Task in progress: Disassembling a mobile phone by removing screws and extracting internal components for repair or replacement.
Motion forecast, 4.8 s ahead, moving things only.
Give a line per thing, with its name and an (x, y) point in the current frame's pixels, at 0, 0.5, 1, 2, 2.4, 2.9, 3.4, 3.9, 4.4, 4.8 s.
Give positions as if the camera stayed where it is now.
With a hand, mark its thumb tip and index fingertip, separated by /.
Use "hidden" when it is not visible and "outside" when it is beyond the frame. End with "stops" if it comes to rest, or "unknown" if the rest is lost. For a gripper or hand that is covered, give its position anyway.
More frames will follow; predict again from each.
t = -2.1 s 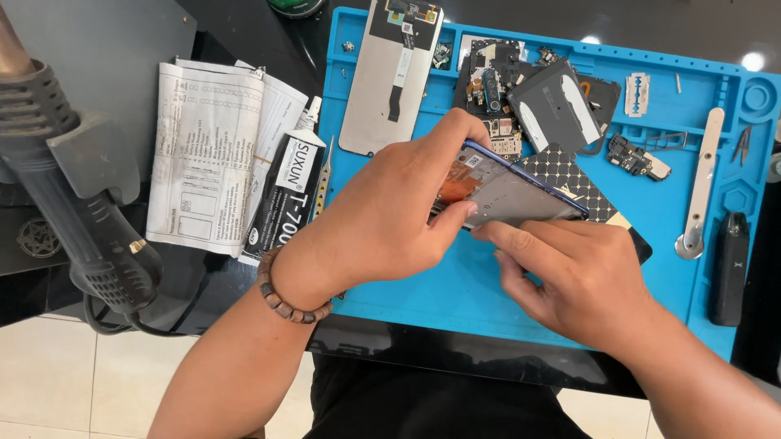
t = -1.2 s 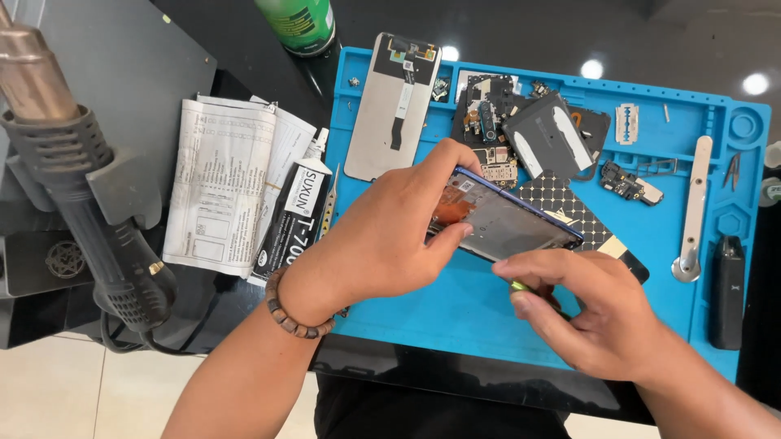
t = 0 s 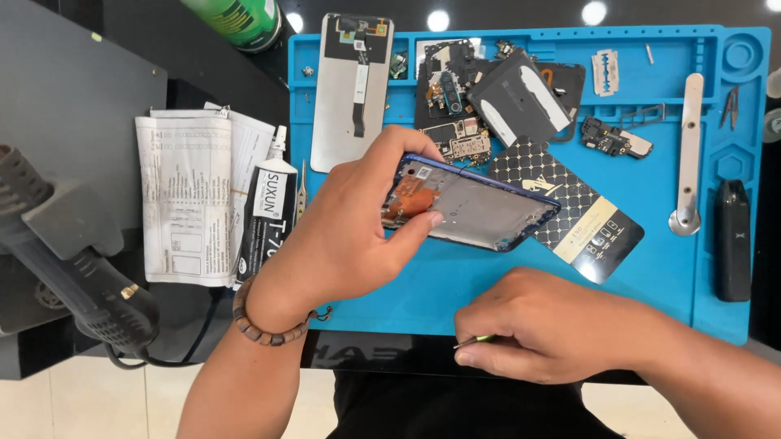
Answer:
blue phone frame: (470, 205) (449, 215) (413, 212) (409, 221) (403, 215) (409, 214) (410, 220) (393, 240) (418, 229) (421, 219)
green screwdriver: (483, 339) (541, 247) (592, 166) hidden hidden (560, 185) (564, 202) (533, 197) hidden hidden
left hand: (438, 217)/(436, 166) (427, 203)/(420, 151) (424, 186)/(399, 129) (427, 172)/(410, 138) (411, 162)/(401, 136) (416, 162)/(408, 130) (415, 171)/(409, 132) (397, 185)/(400, 151) (423, 175)/(422, 145) (427, 178)/(422, 137)
right hand: (457, 358)/(489, 357) (695, 115)/(642, 118) (579, 177)/(575, 144) (535, 175)/(543, 128) (531, 177)/(538, 133) (546, 172)/(543, 150) (545, 182)/(542, 152) (523, 183)/(519, 158) (531, 177)/(529, 153) (542, 164)/(538, 142)

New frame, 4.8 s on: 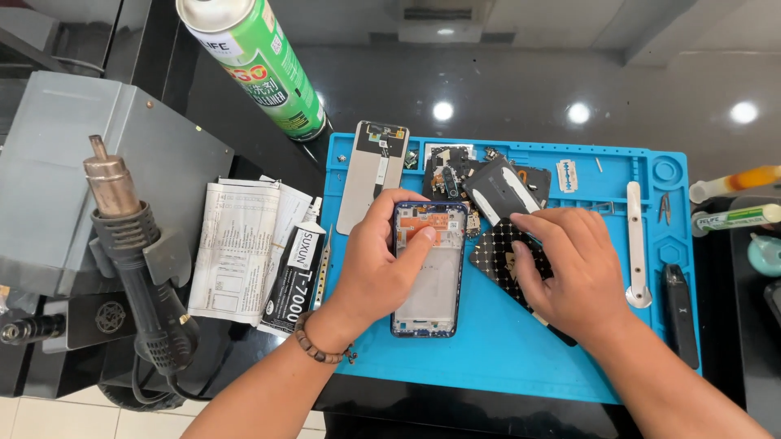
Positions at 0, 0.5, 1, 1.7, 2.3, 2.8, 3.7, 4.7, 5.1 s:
blue phone frame: (428, 271) (415, 268) (408, 264) (415, 261) (415, 256) (410, 253) (399, 248) (425, 267) (420, 279)
black phone battery with white strips: (502, 191) (497, 194) (500, 185) (541, 178) (582, 191) (576, 211) (493, 296) stops
tiny black camera module: hidden hidden hidden hidden hidden hidden hidden (516, 227) (515, 247)
left hand: (434, 240)/(432, 210) (427, 233)/(427, 203) (417, 228)/(417, 200) (414, 226)/(416, 200) (412, 221)/(412, 195) (404, 215)/(402, 191) (393, 210)/(391, 185) (435, 229)/(439, 209) (435, 248)/(442, 232)
right hand: (520, 236)/(516, 220) (495, 216)/(510, 170) (482, 202)/(506, 152) (522, 204)/(564, 148) (581, 211)/(632, 153) (576, 233)/(617, 169) (480, 325)/(469, 258) (518, 233)/(521, 221) (519, 246)/(520, 235)

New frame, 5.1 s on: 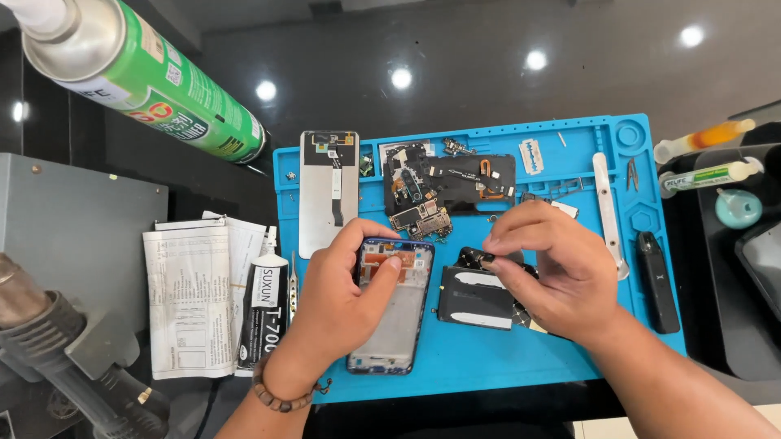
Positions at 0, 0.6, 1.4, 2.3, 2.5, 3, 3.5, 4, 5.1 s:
blue phone frame: (393, 306) (379, 338) (373, 319) (378, 317) (377, 318) (378, 317) (377, 318) (373, 325) (387, 320)
tiny black camera module: (487, 257) (507, 239) (494, 200) (482, 194) (471, 202) (471, 202) (471, 202) hidden hidden
left hand: (403, 270)/(409, 250) (414, 301)/(415, 288) (391, 273)/(394, 263) (398, 268)/(403, 258) (397, 268)/(404, 258) (396, 272)/(403, 259) (397, 270)/(404, 259) (395, 276)/(402, 263) (402, 271)/(411, 257)
right hand: (490, 256)/(490, 247) (505, 243)/(514, 237) (504, 205)/(500, 194) (495, 200)/(489, 199) (485, 204)/(479, 194) (493, 224)/(496, 215) (485, 200)/(487, 198) (449, 214)/(443, 193) (474, 232)/(479, 231)

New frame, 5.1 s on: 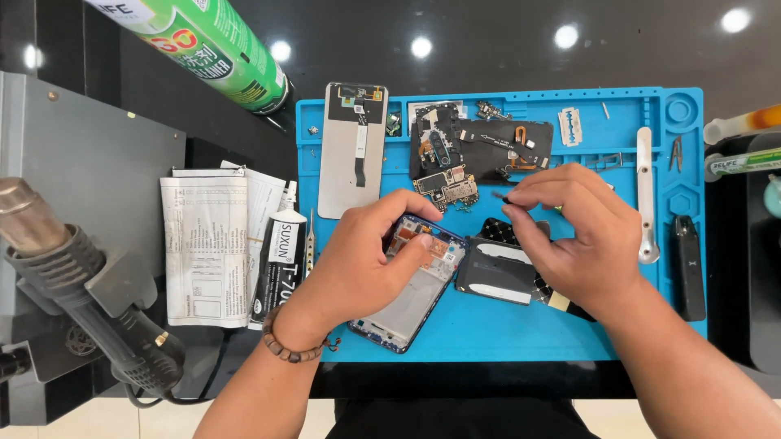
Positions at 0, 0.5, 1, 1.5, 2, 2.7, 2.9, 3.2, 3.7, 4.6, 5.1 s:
blue phone frame: (410, 285) (404, 286) (404, 287) (397, 293) (346, 290) (347, 288) (346, 289) (350, 289) (397, 287) (417, 279) (401, 273)
small black part with orange flex cable: (502, 198) (503, 175) (503, 175) (501, 184) hidden hidden hidden hidden (492, 182) (495, 191) (507, 188)
left hand: (430, 236)/(440, 223) (428, 238)/(439, 232) (429, 239)/(440, 233) (411, 214)/(438, 224) (385, 197)/(411, 211) (389, 201)/(410, 205) (388, 202)/(407, 205) (385, 191)/(402, 203) (405, 192)/(420, 202) (415, 212)/(434, 210) (394, 200)/(416, 196)
right hand: (509, 201)/(516, 200) (514, 182)/(516, 178) (514, 177)/(515, 176) (509, 191)/(510, 187) (508, 192)/(507, 189) (505, 193)/(503, 191) (505, 194)/(504, 191) (504, 196)/(504, 191) (506, 193)/(504, 186) (506, 199)/(504, 190) (520, 183)/(518, 180)

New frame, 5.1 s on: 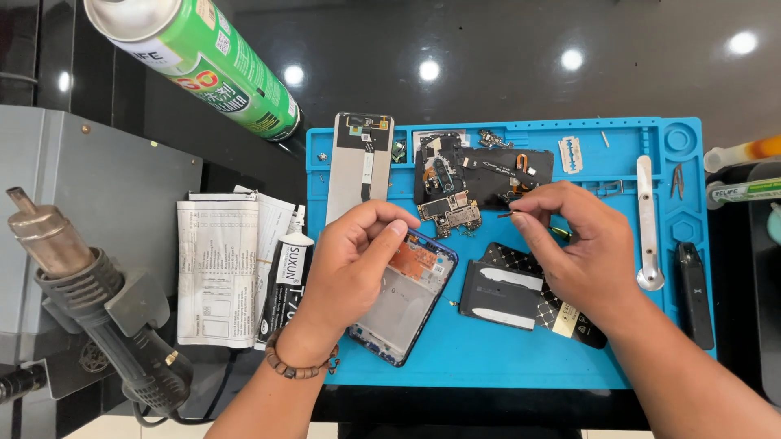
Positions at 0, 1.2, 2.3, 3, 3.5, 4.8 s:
blue phone frame: (403, 296) (423, 292) (366, 289) (390, 287) (390, 289) (401, 283)
phone motherboard: (450, 213) (450, 213) (450, 213) (447, 215) (440, 214) (503, 195)
small black part with orange flex cable: (506, 215) (508, 211) (492, 205) stops
left hand: (397, 225)/(418, 222) (399, 232)/(422, 221) (348, 207)/(368, 206) (364, 210)/(388, 209) (369, 213)/(390, 212) (386, 217)/(402, 213)
right hand: (520, 209)/(517, 207) (517, 213)/(515, 208) (522, 213)/(519, 192) (484, 230)/(473, 205) (473, 224)/(468, 203) (548, 201)/(525, 201)

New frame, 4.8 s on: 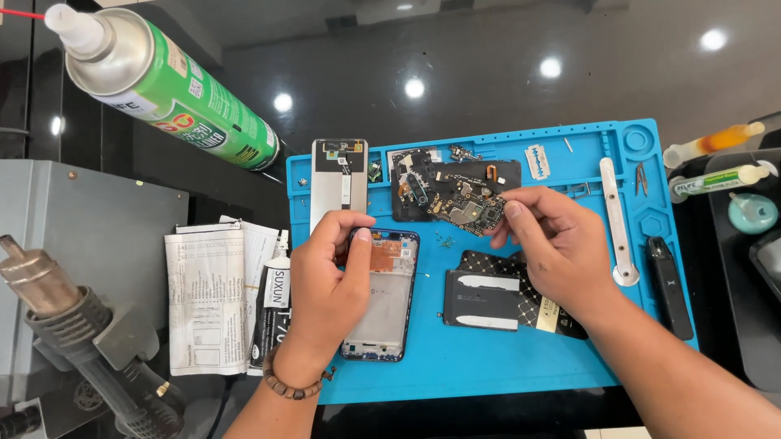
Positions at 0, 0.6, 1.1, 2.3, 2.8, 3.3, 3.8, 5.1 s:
blue phone frame: (381, 296) (379, 297) (380, 301) (385, 317) stops
phone motherboard: (470, 205) (469, 217) (491, 208) (409, 247) (416, 247) (416, 248) (416, 251) (428, 263)
tiny black camera module: hidden hidden hidden hidden hidden (477, 217) (474, 226) (448, 258)
left hand: (360, 234)/(376, 229) (363, 235)/(372, 228) (367, 237)/(374, 235) (389, 250)/(396, 251) (391, 254)/(399, 246) (396, 258)/(400, 237) (400, 259)/(403, 235) (427, 269)/(428, 239)
right hand: (513, 207)/(492, 209) (513, 212)/(492, 216) (534, 199)/(514, 201) (510, 198)/(503, 182) (486, 205)/(481, 208) (486, 214)/(479, 215) (483, 227)/(470, 220) (453, 261)/(450, 248)

